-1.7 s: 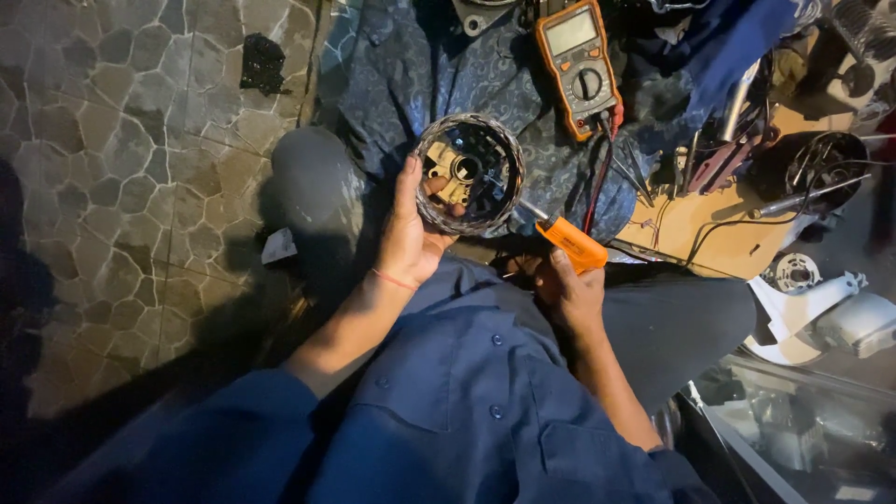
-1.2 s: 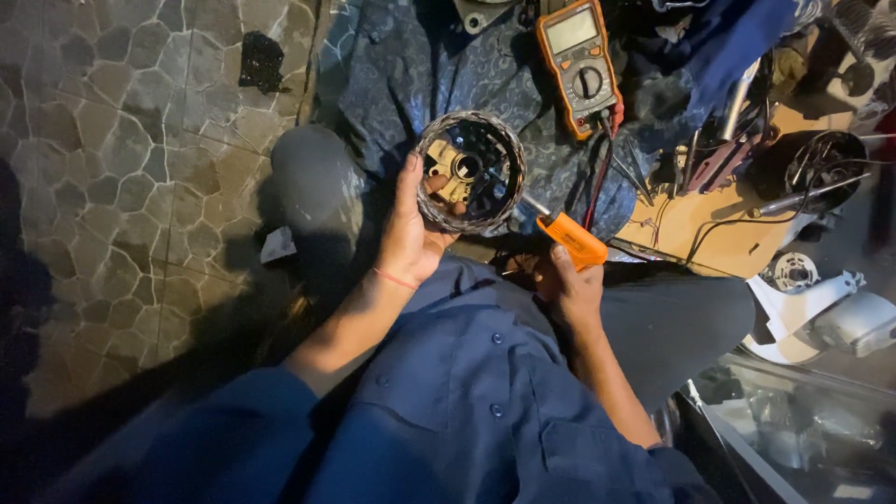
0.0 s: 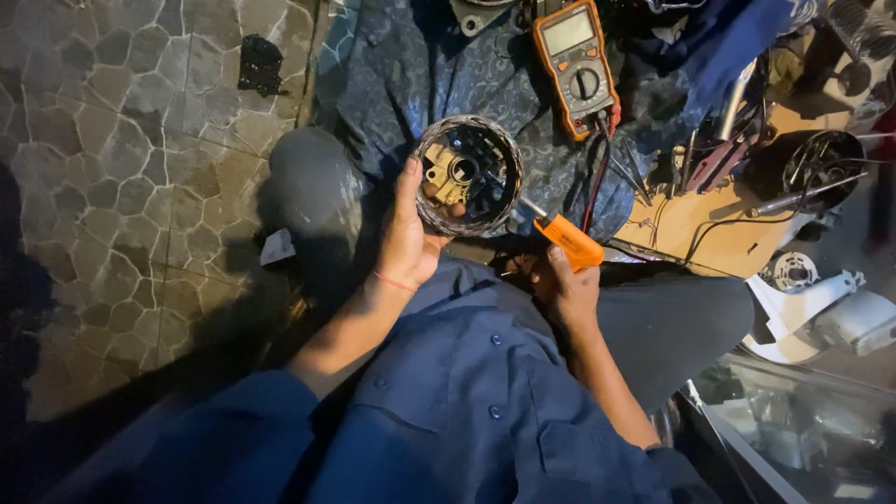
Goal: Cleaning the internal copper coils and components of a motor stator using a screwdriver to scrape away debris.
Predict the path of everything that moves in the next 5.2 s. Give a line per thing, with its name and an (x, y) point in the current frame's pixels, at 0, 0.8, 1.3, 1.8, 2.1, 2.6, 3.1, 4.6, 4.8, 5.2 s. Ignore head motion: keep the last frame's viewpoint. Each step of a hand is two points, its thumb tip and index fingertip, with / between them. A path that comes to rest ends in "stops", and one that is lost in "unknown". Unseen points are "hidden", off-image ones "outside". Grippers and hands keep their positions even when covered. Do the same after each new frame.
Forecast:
ring-shaped motor stator assembly: (468, 175) (479, 181) (475, 183) (477, 181) (469, 160) (441, 141) (476, 177) stops
orange pistol-grip soldering iron: (566, 239) (559, 245) (557, 244) (566, 245) (578, 247) (593, 272) (583, 262) (552, 243) stops
left hand: (414, 151)/(430, 174) (469, 170)/(429, 172) (459, 178)/(436, 179) (452, 185)/(438, 176) (438, 179)/(379, 150) (412, 152)/(389, 124) (466, 189)/(438, 177) (472, 187)/(450, 178) stops
right hand: (548, 246)/(552, 248) (549, 252)/(550, 252) (542, 251)/(544, 253) (553, 253)/(555, 251) (566, 256)/(569, 251) (575, 275)/(588, 272) (567, 268)/(570, 265) (540, 251)/(547, 251) stops

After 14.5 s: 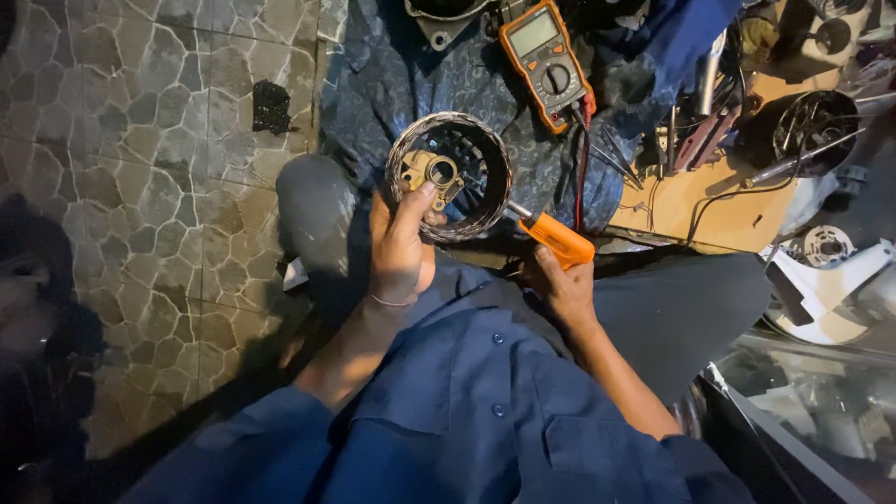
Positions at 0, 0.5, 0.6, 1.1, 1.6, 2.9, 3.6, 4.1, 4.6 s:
ring-shaped motor stator assembly: (449, 176) (444, 178) (445, 179) (453, 184) (449, 184) (404, 151) (422, 167) (430, 172) (443, 177)
orange pistol-grip soldering iron: (556, 238) (554, 238) (554, 238) (559, 233) (557, 233) (577, 239) (595, 231) (564, 242) (552, 238)
left hand: (430, 185)/(414, 189) (425, 184)/(408, 189) (427, 188)/(409, 191) (441, 204)/(421, 195) (438, 201)/(418, 190) (385, 165)/(366, 154) (412, 174)/(391, 158) (422, 182)/(403, 168) (430, 188)/(414, 175)
right hand: (537, 248)/(538, 246) (530, 252)/(533, 246) (532, 252)/(534, 248) (550, 242)/(552, 239) (547, 244)/(550, 240) (562, 247)/(576, 242) (565, 241)/(577, 226) (555, 251)/(561, 248) (542, 245)/(549, 244)

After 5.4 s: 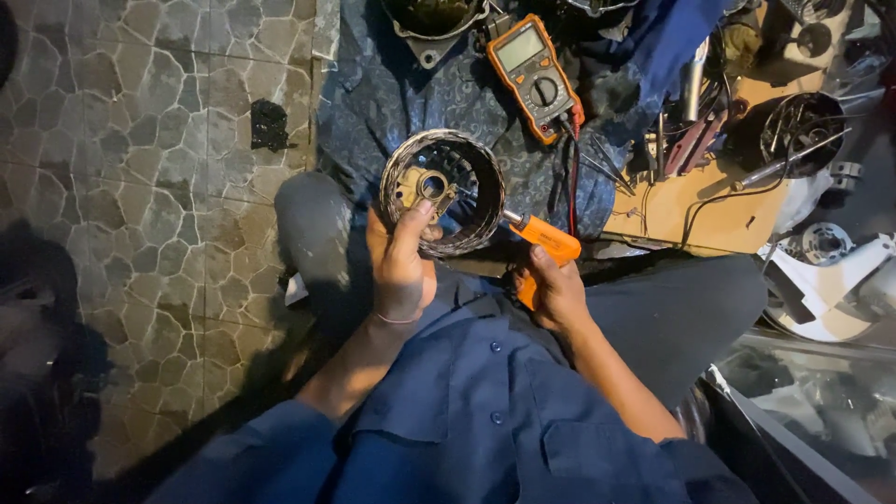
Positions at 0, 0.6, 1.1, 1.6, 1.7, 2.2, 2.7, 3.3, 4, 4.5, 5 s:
ring-shaped motor stator assembly: (442, 192) (435, 189) (434, 190) (433, 188) (434, 189) (434, 190) (434, 187) (433, 187) (433, 187) (418, 183) (396, 165)
left hand: (430, 205)/(413, 179) (424, 194)/(409, 184) (422, 192)/(404, 197) (422, 196)/(407, 197) (421, 198)/(408, 195) (420, 200)/(402, 202) (413, 195)/(403, 200) (413, 192)/(401, 205) (417, 195)/(402, 193) (434, 211)/(393, 191) (405, 175)/(366, 165)
right hand: (535, 249)/(539, 248) (531, 246)/(540, 247) (531, 248)/(538, 246) (531, 248)/(537, 247) (534, 248)/(541, 248) (535, 248)/(542, 246) (532, 248)/(541, 247) (533, 248)/(541, 247) (533, 248)/(541, 247) (537, 242)/(547, 241) (547, 243)/(558, 246)

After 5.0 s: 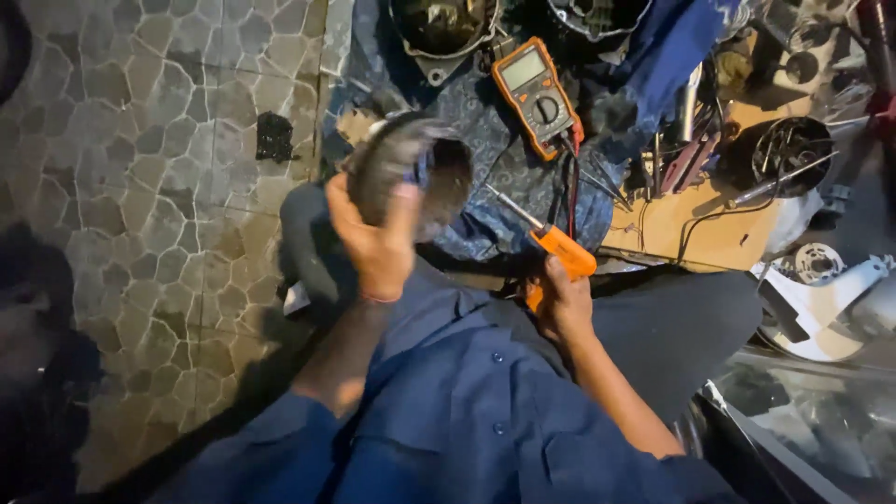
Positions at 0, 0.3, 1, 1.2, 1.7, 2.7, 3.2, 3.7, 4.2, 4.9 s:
ring-shaped motor stator assembly: (407, 174) (413, 183) (441, 193) stops
orange pistol-grip soldering iron: (561, 249) (559, 252) (540, 251) (539, 251) (539, 251) (543, 251) stops
left hand: (416, 184)/(379, 173) (393, 187)/(384, 199) (430, 192)/(414, 194) (431, 188)/(416, 191) (426, 190)/(410, 198) (431, 185)/(415, 192) (430, 189)/(414, 195) (416, 190)/(410, 195) (427, 189)/(415, 197) (425, 195)/(414, 203)
right hand: (549, 255)/(559, 259) (547, 258)/(557, 258) (534, 258)/(541, 258) (528, 258)/(536, 258) (531, 258)/(539, 254) (531, 258)/(538, 258) (534, 262)/(544, 259) (518, 274)/(526, 265) stops

